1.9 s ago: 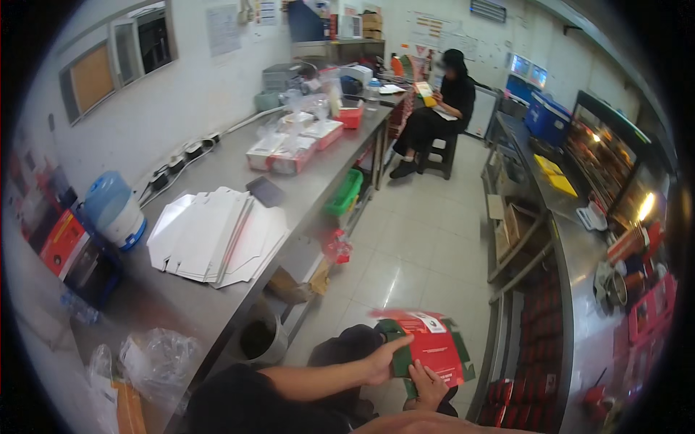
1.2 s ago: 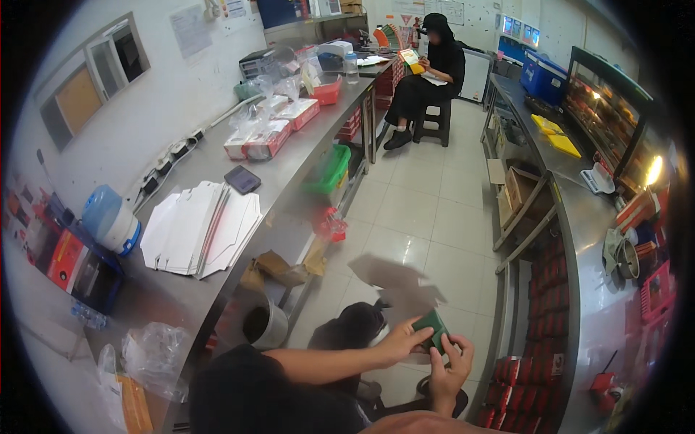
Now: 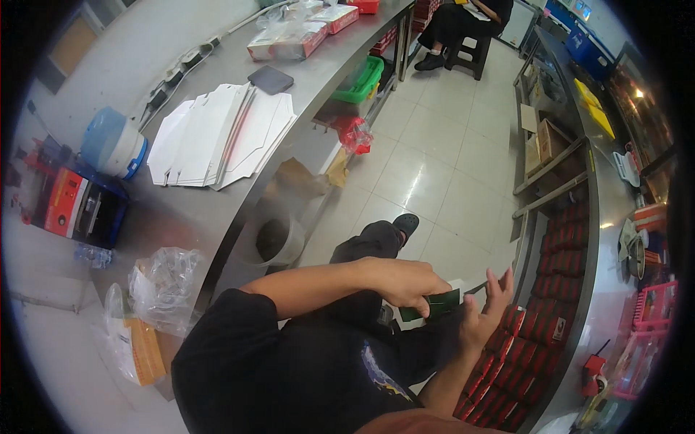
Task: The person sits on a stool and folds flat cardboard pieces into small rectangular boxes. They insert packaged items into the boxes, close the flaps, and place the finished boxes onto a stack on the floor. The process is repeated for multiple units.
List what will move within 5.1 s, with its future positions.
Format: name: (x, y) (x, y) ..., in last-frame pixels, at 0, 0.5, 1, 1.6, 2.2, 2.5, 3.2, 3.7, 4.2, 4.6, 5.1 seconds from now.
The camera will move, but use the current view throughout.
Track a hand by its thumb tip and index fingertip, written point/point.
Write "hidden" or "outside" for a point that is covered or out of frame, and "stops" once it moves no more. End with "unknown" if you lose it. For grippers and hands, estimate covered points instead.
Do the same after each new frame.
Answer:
red and green cardboard food box: (445, 304) (452, 254) (443, 256) (424, 291) (409, 193) (394, 235) (404, 239) (401, 225) (419, 225) (427, 225) (427, 227)
left hand: (425, 321)/(438, 304) (426, 276)/(457, 265) (416, 258)/(441, 238) (384, 254)/(405, 253) (381, 201)/(391, 193) (393, 206)/(406, 192) (414, 213)/(430, 210) (397, 265)/(408, 254) (398, 251)/(413, 219) (400, 247)/(395, 217) (403, 248)/(401, 223)
right hand: (475, 291)/(488, 274) (466, 272)/(483, 251) (473, 278)/(481, 258) (466, 275)/(458, 267) (396, 263)/(398, 231) (411, 262)/(442, 222) (424, 268)/(429, 253) (444, 254)/(458, 233) (409, 262)/(417, 259) (407, 262)/(414, 247) (397, 272)/(409, 255)

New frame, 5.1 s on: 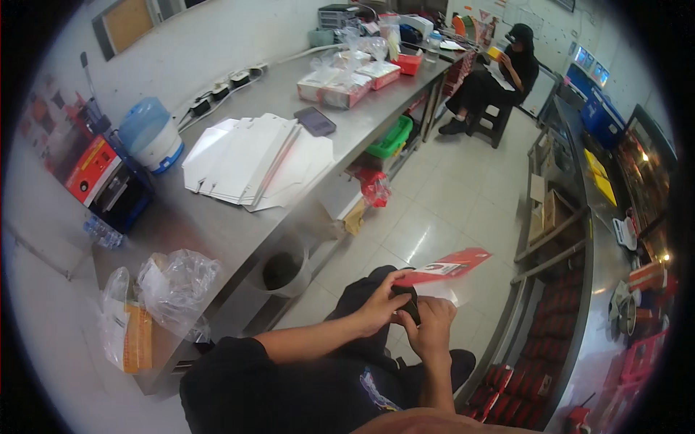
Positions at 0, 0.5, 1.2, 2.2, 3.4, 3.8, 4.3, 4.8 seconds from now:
red and green cardboard food box: (434, 280) (439, 278) (418, 301) (421, 300) (368, 113) (313, 91) (295, 102) (297, 93)
left hand: (410, 296)/(411, 274) (414, 286)/(408, 261) (364, 254)/(383, 256) (397, 298)/(397, 278) (340, 126)/(311, 124) (287, 112)/(269, 116) (280, 90)/(265, 105) (283, 77)/(270, 92)
right hand: (402, 316)/(415, 302) (406, 308)/(416, 288) (472, 318)/(457, 308) (478, 309)/(468, 300) (404, 97)/(408, 100) (352, 72)/(342, 80) (360, 105)/(349, 87) (362, 103)/(351, 91)

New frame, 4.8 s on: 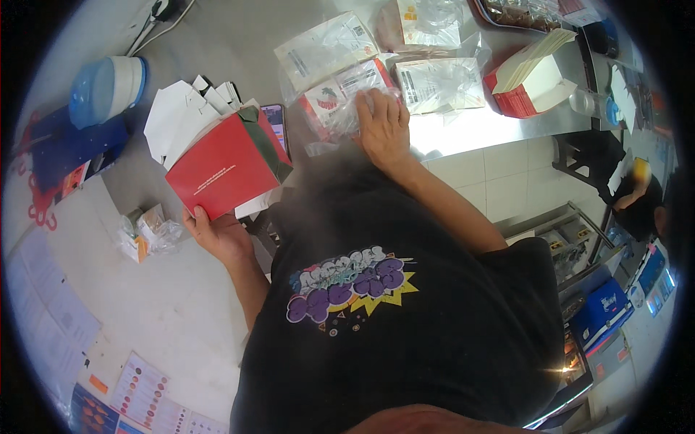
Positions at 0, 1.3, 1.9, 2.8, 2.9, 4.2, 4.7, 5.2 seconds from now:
red and green cardboard food box: (228, 165) (228, 171) (230, 151) (232, 151) (232, 148) (211, 159) (204, 149) (196, 134)
food box packed in clear plastic bag: (424, 24) (424, 24) (424, 24) (426, 24) (426, 22) (419, 22) outside hidden
left hand: (193, 208)/(189, 192) (197, 212)/(193, 199) (190, 191)/(192, 175) (192, 186)/(193, 174) (191, 185)/(193, 173) (178, 194)/(178, 178) (178, 181)/(178, 167) (173, 167)/(179, 155)
right hand: (363, 125)/(364, 95) (320, 91)/(328, 60) (443, 92)/(446, 72) (417, 58)/(422, 34) (416, 58)/(421, 33) (424, 44)/(425, 36) outside unknown

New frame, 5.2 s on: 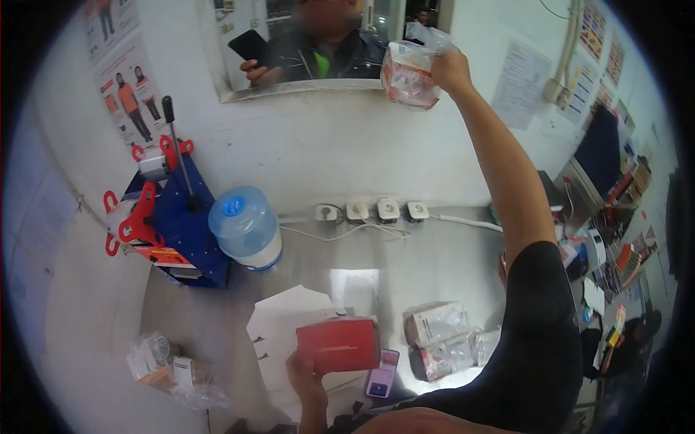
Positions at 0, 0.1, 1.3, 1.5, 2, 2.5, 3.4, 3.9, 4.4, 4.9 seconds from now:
red and green cardboard food box: (339, 345) (332, 348) (392, 356) (417, 382) outside (365, 433) (347, 409) outside outside outside
food box packed in clear plastic bag: (413, 74) (395, 67) (374, 63) stops
left hand: (306, 359)/(302, 350) (301, 364)/(296, 355) (364, 378)/(353, 361) (369, 394)/(366, 380) outside/(356, 431) outside/(334, 412) (324, 379)/(334, 361) outside/(364, 428) outside outside
right hand: (436, 61)/(434, 54) (415, 53)/(412, 47) (420, 357)/(426, 338) (449, 379)/(448, 361) (420, 430)/(402, 422) (407, 422)/(392, 413) (376, 420)/(387, 407) outside outside outside

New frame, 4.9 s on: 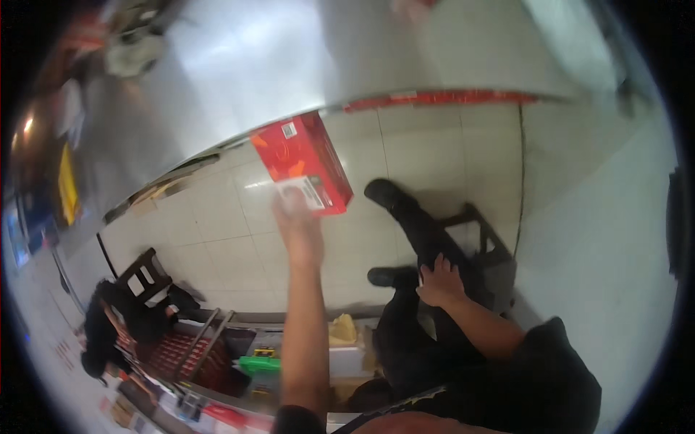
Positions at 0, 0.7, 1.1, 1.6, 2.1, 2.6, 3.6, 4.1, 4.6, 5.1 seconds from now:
red and green cardboard food box: (304, 163) (313, 66) hidden hidden hidden hidden hidden hidden hidden hidden
red and green cardboard food box: (398, 433) (398, 433) (398, 433) (398, 433) (397, 425) (392, 419) outside outside outside outside
left hand: (299, 198)/(288, 190) (313, 51)/(299, 48) (319, 59)/(307, 49) (321, 403)/(319, 401) (392, 411)/(394, 417) (400, 416)/(401, 414) outside outside outside outside
right hand: (422, 289)/(427, 267) (401, 308)/(408, 290) (405, 300)/(412, 281) (408, 220)/(410, 213) (315, 365)/(314, 360) (334, 415)/(332, 410) outside outside outside outside

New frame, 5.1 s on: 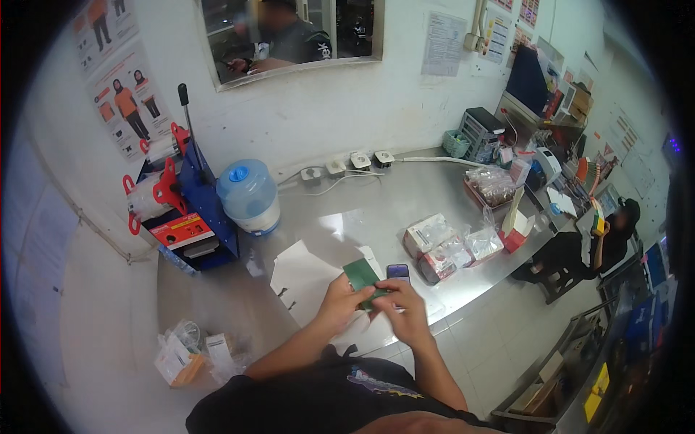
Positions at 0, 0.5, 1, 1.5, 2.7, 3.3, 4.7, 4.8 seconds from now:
red and green cardboard food box: (362, 280) (366, 307) (370, 285) (355, 312) (355, 302) (354, 304) (335, 299) (334, 297)
left hand: (372, 288)/(376, 277) (354, 332)/(368, 314) (346, 311)/(335, 265) (341, 325)/(355, 307) (326, 312)/(331, 300) (296, 287)/(305, 271) (336, 290)/(344, 281) (333, 285)/(344, 277)
right hand: (383, 303)/(386, 290) (385, 314)/(393, 288) (403, 289)/(423, 272) (390, 333)/(386, 296) (451, 297)/(437, 289) (389, 297)/(395, 299) (348, 302)/(355, 281) (348, 309)/(353, 289)

